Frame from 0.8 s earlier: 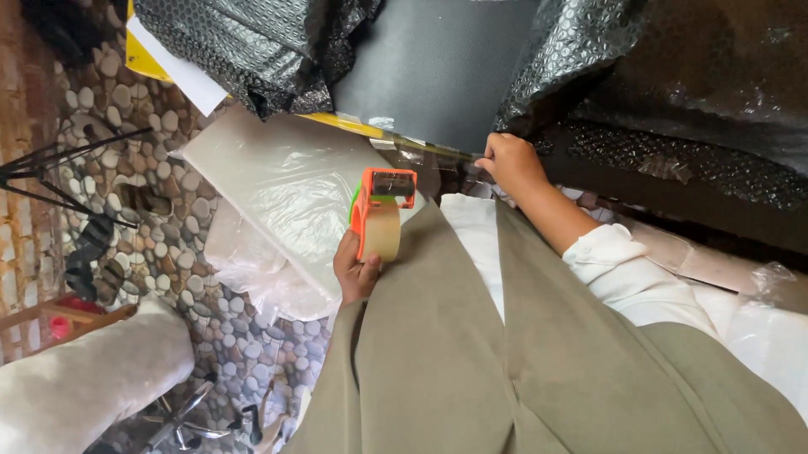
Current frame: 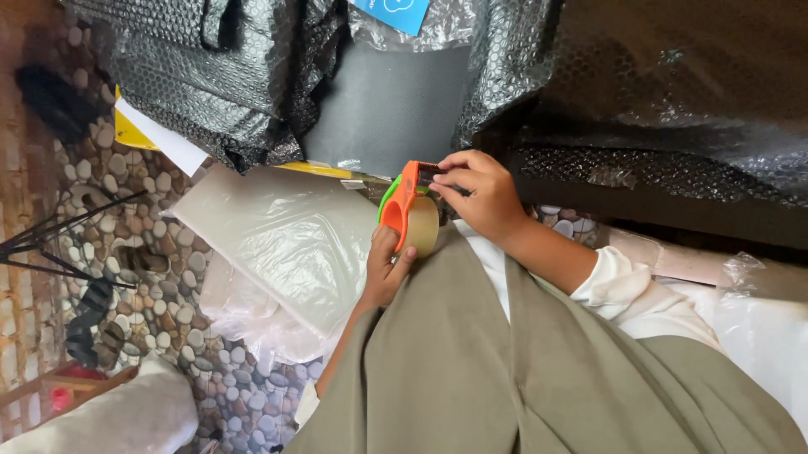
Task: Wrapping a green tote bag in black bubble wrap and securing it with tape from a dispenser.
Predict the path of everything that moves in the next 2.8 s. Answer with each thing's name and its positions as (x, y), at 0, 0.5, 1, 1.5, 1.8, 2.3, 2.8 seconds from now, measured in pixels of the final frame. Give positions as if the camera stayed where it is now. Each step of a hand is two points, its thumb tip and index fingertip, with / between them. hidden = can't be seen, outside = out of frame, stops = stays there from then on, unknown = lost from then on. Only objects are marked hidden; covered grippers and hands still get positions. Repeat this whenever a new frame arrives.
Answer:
orange and green tape dispenser: (409, 209) (448, 200) (469, 216) (434, 237) (386, 235) (372, 102) (381, 113)
strip of clear tape: hidden hidden (535, 155) (462, 200) (462, 208) hidden hidden
left hand: (413, 246)/(405, 252) (454, 231)/(432, 247) (477, 259)/(444, 261) (437, 280)/(418, 282) (396, 277)/(370, 277) (388, 137)/(360, 140) (356, 144)/(343, 121)
right hand: (433, 182)/(436, 180) (483, 195)/(492, 190) (549, 131)/(561, 130) (443, 182)/(451, 183) (468, 206)/(472, 202) (475, 201)/(483, 196) (479, 193)/(509, 175)

